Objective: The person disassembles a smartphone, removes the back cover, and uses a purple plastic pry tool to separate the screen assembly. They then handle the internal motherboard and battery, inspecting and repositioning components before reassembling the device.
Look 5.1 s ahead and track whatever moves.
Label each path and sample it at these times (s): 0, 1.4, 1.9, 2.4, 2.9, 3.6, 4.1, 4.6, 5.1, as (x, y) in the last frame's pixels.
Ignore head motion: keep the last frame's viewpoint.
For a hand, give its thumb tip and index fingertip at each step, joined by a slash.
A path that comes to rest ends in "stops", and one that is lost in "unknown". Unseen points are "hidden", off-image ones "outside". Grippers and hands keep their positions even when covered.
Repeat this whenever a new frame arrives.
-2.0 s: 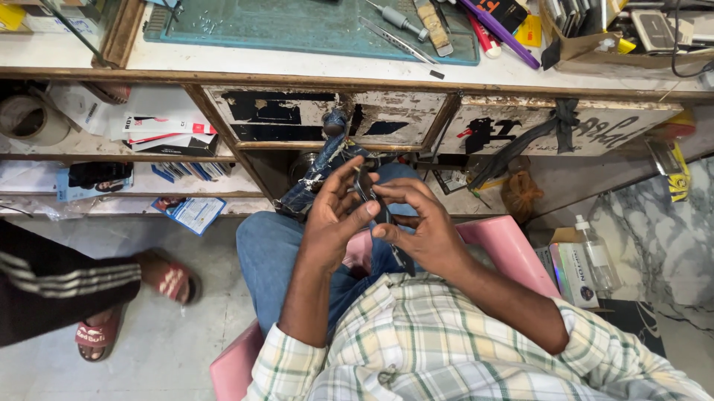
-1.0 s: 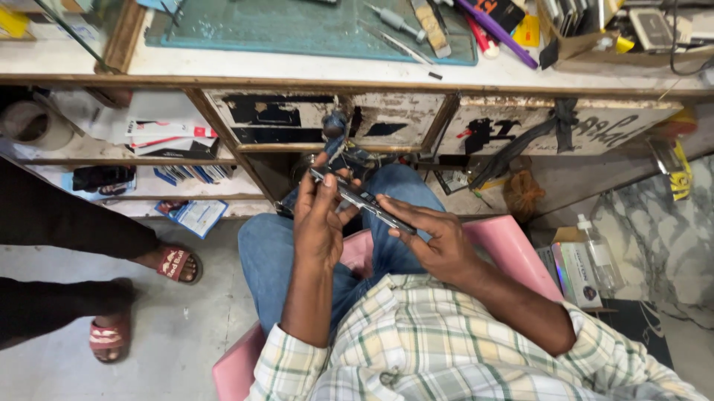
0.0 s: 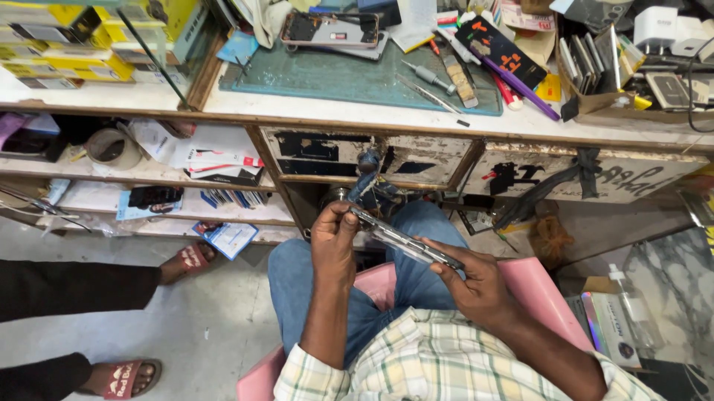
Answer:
left hand: (352, 215)/(353, 211) (352, 209)/(369, 214) (363, 219)/(360, 182) (360, 220)/(364, 206) (355, 213)/(352, 212) (355, 213)/(356, 202) (343, 220)/(349, 209) (345, 210)/(351, 203) (348, 207)/(354, 204)
right hand: (433, 268)/(426, 240) (440, 254)/(429, 244) (442, 252)/(421, 231) (454, 244)/(433, 237) (445, 250)/(432, 260) (442, 258)/(433, 253) (439, 272)/(437, 261) (443, 267)/(437, 263) (448, 258)/(436, 269)

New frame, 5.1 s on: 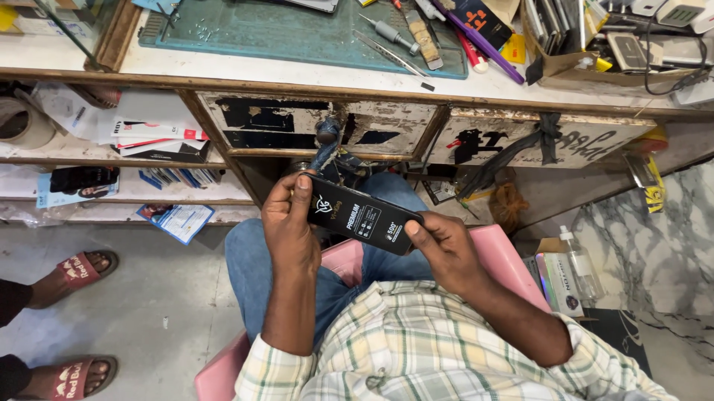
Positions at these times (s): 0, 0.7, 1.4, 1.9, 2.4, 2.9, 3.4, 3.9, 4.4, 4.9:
left hand: (302, 178)/(309, 176) (309, 199)/(305, 151) (292, 175)/(332, 156) (316, 180)/(334, 157) (325, 183)/(331, 154) (335, 186)/(339, 157) (344, 187)/(347, 156) (348, 187)/(353, 156) stops
right hand: (411, 228)/(399, 239) (416, 236)/(409, 221) (398, 248)/(380, 231) (401, 252)/(383, 230) (411, 239)/(389, 221) (388, 225)/(381, 204) (363, 223)/(363, 204) (361, 225)/(361, 201) (364, 226)/(364, 211) (363, 226)/(357, 208)

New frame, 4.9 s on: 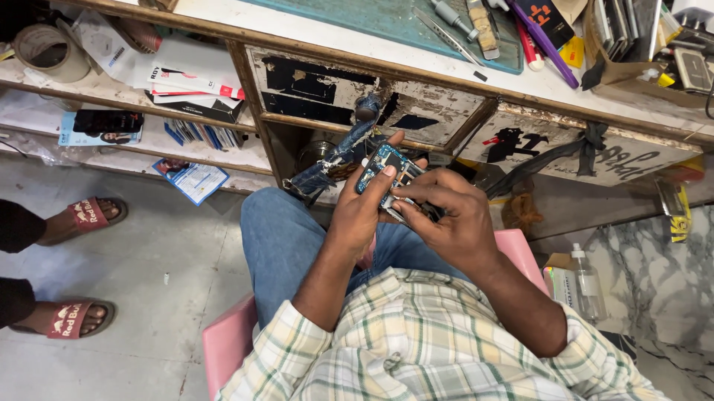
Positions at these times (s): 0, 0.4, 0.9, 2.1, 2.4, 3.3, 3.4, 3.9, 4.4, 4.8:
opened smartphone with exposed circuit board: (402, 186) (401, 187) (403, 186) (406, 187) (405, 185) (405, 194) (409, 200) (409, 209) (418, 178) (412, 180)
left hand: (390, 167)/(399, 135) (389, 166)/(398, 136) (392, 168)/(398, 137) (394, 167)/(404, 136) (394, 168)/(403, 137) (390, 169)/(400, 141) (389, 169)/(400, 139) (391, 170)/(405, 149) (417, 201)/(414, 163) (412, 186)/(411, 163)
right hand: (398, 208)/(397, 188) (400, 207)/(397, 189) (402, 206)/(398, 190) (406, 208)/(402, 194) (405, 210)/(401, 194) (410, 206)/(410, 188) (430, 195)/(431, 175) (430, 218)/(421, 209) (435, 196)/(433, 188) (429, 200)/(429, 189)

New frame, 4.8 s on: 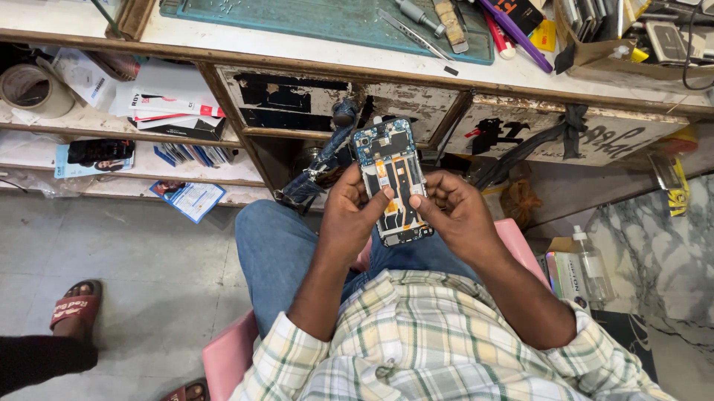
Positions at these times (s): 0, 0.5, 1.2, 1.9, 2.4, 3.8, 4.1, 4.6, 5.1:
opened smartphone with exposed circuit board: (393, 183) (388, 187) (385, 194) (398, 212) (400, 216) (397, 217) (399, 219) (385, 199) (374, 188)
left hand: (392, 189)/(389, 166) (377, 180)/(384, 174) (370, 183)/(379, 181) (391, 198)/(398, 195) (394, 198)/(400, 192) (391, 197)/(398, 195) (392, 200)/(398, 199) (370, 183)/(380, 181) (357, 175)/(367, 174)
right hand: (412, 201)/(411, 190) (408, 207)/(408, 196) (406, 211)/(404, 201) (395, 184)/(398, 170) (399, 187)/(401, 179) (396, 191)/(400, 179) (396, 192)/(400, 179) (402, 97)/(409, 79) outside

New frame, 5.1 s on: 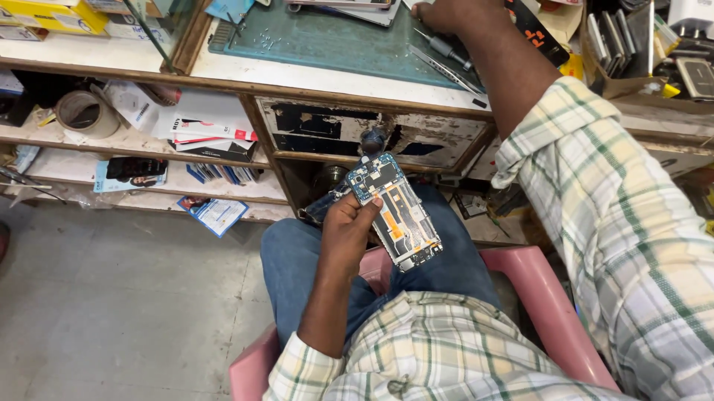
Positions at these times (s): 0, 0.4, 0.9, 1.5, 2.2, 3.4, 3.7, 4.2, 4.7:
opened smartphone with exposed circuit board: (394, 212) (394, 211) (396, 213) (394, 206) (403, 206) (382, 188) (391, 193) (395, 197) (397, 198)
white phone battery with yellow edges: (415, 4) (444, 1) (517, 13) (419, 209) (415, 213) (420, 209) (418, 198) (409, 208) (409, 210)
left hand: (378, 200)/(387, 198) (377, 198)/(386, 196) (379, 201)/(389, 200) (379, 197)/(390, 195) (375, 196)/(392, 191) (355, 189)/(377, 186) (363, 191)/(384, 189) stops
right hand: (415, 11)/(438, 12) (446, 1)/(458, 7) outside (440, 219)/(439, 198) (434, 217)/(432, 192) (445, 216)/(455, 194) (443, 206)/(445, 180) (430, 213)/(430, 188) (426, 212)/(428, 191)

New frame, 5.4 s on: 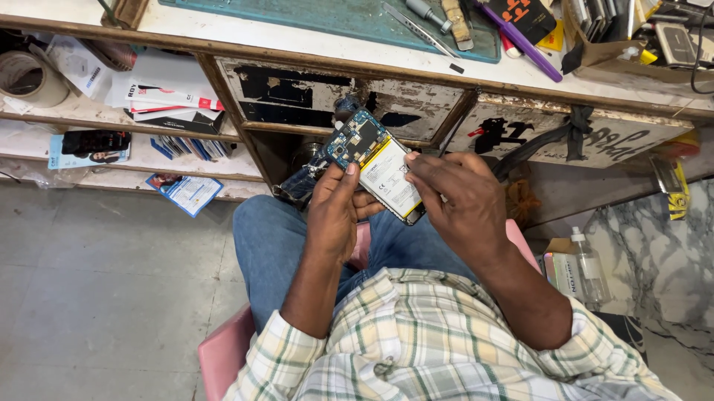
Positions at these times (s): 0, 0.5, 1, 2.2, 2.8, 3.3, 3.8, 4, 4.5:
opened smartphone with exposed circuit board: (378, 167) (378, 167) (390, 175) (401, 186) (404, 190) (404, 191) (406, 191) (406, 191) (381, 170)
white phone battery with yellow edges: (390, 178) (389, 178) (400, 185) (409, 200) (410, 206) (411, 207) (413, 207) (412, 207) (392, 183)
left hand: (349, 164)/(369, 161) (349, 164)/(369, 162) (357, 167)/(377, 165) (373, 176)/(389, 174) (381, 181)/(396, 175) (382, 182)/(397, 175) (387, 183)/(400, 176) (386, 184)/(399, 175) (355, 166)/(370, 160)
right hand: (410, 178)/(410, 161) (405, 183)/(409, 165) (426, 156)/(422, 147) (411, 172)/(408, 164) (417, 170)/(413, 163) (416, 169)/(413, 167) (419, 169)/(418, 169) (419, 168)/(415, 167) (380, 228)/(410, 151)

